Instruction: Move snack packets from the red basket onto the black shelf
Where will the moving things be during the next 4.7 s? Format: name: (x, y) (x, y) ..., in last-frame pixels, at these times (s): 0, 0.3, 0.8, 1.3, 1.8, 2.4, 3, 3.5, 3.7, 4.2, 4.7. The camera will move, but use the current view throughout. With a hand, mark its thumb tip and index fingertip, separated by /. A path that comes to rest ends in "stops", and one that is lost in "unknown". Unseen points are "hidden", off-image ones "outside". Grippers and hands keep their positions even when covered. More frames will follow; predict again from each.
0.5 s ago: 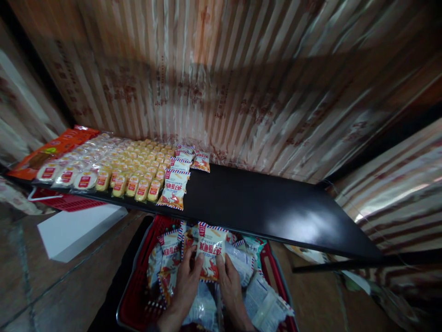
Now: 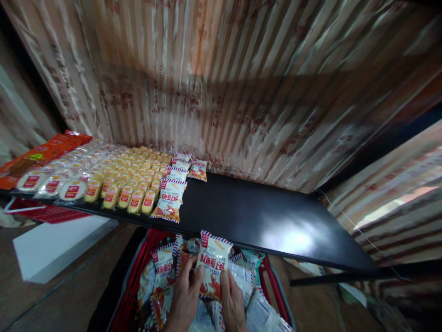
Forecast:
white shrimp snack packet with striped edges: (213, 265) (212, 249) (213, 226) (210, 210) (207, 196) (205, 185) (205, 177) (203, 172) stops
left hand: (201, 265)/(201, 258) (200, 250)/(199, 244) (201, 230)/(200, 223) (200, 222)/(199, 210) (199, 213)/(199, 198) (199, 205)/(198, 190) (199, 199)/(200, 184) (200, 196)/(200, 181) stops
right hand: (223, 271)/(211, 269) (219, 261)/(217, 249) (220, 233)/(217, 231) (217, 216)/(215, 214) (214, 203)/(213, 200) (212, 192)/(211, 190) (211, 183)/(210, 181) (209, 178)/(208, 176) (208, 177)/(208, 175) (206, 179)/(206, 177) (202, 176)/(208, 171)

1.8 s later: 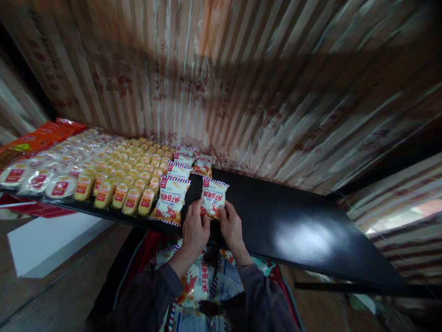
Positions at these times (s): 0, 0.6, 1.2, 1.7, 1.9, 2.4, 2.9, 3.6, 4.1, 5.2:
white shrimp snack packet with striped edges: (213, 198) (211, 185) (211, 175) (209, 170) (208, 168) stops
left hand: (203, 216)/(203, 200) (203, 206)/(202, 190) (204, 199)/(205, 183) (204, 196)/(205, 179) (205, 194)/(205, 178) stops
right hand: (221, 206)/(219, 201) (218, 192)/(217, 189) (217, 181)/(216, 179) (215, 176)/(214, 173) (214, 175)/(213, 172) (212, 177)/(211, 174) (208, 174)/(214, 168) (208, 173)/(217, 168) (207, 180)/(216, 171) (207, 182)/(212, 172)

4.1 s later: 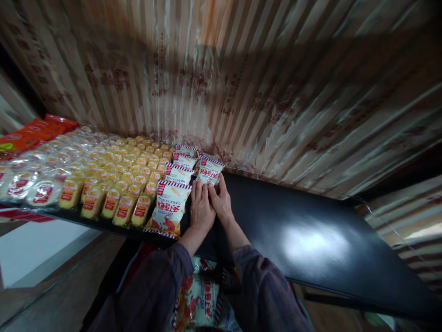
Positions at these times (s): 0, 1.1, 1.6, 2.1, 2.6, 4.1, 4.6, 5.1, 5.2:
white shrimp snack packet with striped edges: hidden hidden hidden outside outside outside (204, 303) (201, 319) (202, 317)
left hand: (210, 197)/(208, 183) (208, 197)/(206, 184) (207, 198)/(206, 184) (214, 208)/(215, 199) (217, 276)/(221, 253) outside outside/(190, 316) outside/(187, 317) outside/(189, 318)
right hand: (210, 184)/(220, 174) (211, 186)/(216, 174) (213, 188)/(217, 177) (220, 206)/(219, 198) (220, 268)/(212, 246) outside outside outside/(203, 318) outside/(204, 315)

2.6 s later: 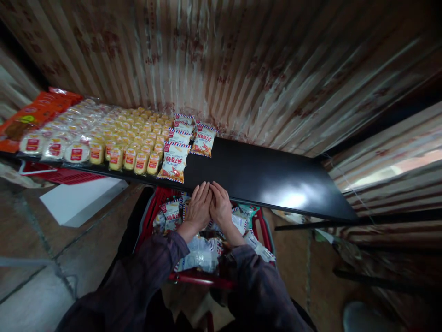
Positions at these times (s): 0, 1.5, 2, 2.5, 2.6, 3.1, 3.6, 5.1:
white shrimp snack packet with striped edges: (199, 254) (203, 240) (203, 225) (202, 233) (203, 232) (203, 233) (198, 239) (199, 229)
left hand: (212, 202)/(215, 190) (196, 243)/(198, 232) (200, 248)/(194, 225) (201, 251)/(193, 224) (202, 250)/(194, 224) (196, 242)/(193, 231) (191, 235)/(195, 236) (210, 247)/(202, 228)
right hand: (214, 198)/(208, 186) (200, 255)/(201, 234) (206, 239)/(198, 235) (207, 237)/(203, 227) (208, 235)/(204, 226) (215, 231)/(204, 225) (208, 235)/(199, 234) (208, 240)/(207, 227)

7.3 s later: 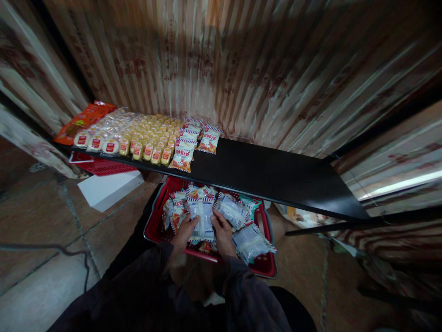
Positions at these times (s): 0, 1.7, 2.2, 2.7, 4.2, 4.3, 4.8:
white shrimp snack packet with striped edges: (202, 219) (211, 219) (208, 217) (209, 216) (211, 193) (211, 191) (208, 181)
left hand: (201, 215)/(201, 213) (204, 209)/(205, 207) (208, 208)/(206, 204) (205, 207)/(203, 205) (200, 188)/(204, 192) (200, 186)/(203, 189) (198, 183)/(199, 179)

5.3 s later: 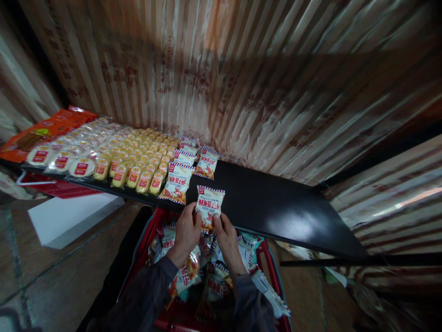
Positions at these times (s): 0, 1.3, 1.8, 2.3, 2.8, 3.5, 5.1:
white shrimp snack packet with striped edges: (208, 207) (210, 185) (210, 180) (208, 172) (207, 171) stops
left hand: (198, 212)/(198, 203) (201, 198)/(201, 184) (204, 194)/(203, 180) (206, 185)/(203, 173) (205, 184)/(202, 173) (202, 187)/(206, 173) (203, 189)/(208, 173)
right hand: (215, 214)/(210, 213) (214, 192)/(215, 188) (214, 188)/(213, 186) (213, 180)/(211, 179) (210, 178)/(212, 176) (213, 164)/(210, 164) unknown

